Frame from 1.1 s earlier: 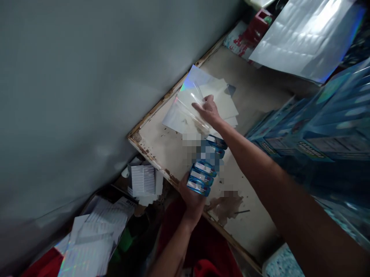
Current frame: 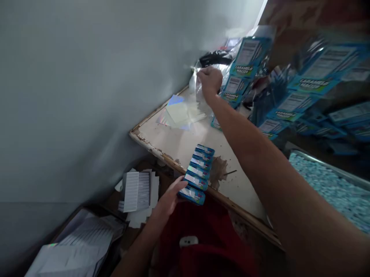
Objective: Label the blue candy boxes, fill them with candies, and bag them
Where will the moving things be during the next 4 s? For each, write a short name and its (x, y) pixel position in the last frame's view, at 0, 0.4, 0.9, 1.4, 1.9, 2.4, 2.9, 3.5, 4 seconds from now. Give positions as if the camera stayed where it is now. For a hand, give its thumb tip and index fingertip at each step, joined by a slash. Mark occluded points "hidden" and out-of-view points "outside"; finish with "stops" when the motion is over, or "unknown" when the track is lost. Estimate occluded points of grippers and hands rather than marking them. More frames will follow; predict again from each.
stack of blue candy boxes: (197, 174) (204, 197) (206, 193) (208, 184) stops
clear plastic bag: (201, 96) (188, 110) (194, 144) (198, 144) (200, 143) (205, 148) (209, 146) (211, 144) (213, 139)
left hand: (188, 181)/(193, 178) (192, 209)/(196, 193) (192, 218)/(195, 195) (193, 201)/(192, 189) (192, 155)/(192, 156) (190, 158)/(194, 159) (198, 154)/(196, 158) (199, 158)/(199, 161) (197, 158)/(198, 162)
right hand: (200, 72)/(199, 74) (184, 84)/(183, 86) (194, 153)/(198, 150) (199, 157)/(204, 155) (196, 159)/(196, 156) (213, 160)/(208, 163) (204, 156)/(203, 154) (221, 163)/(220, 167) (225, 162)/(222, 167)

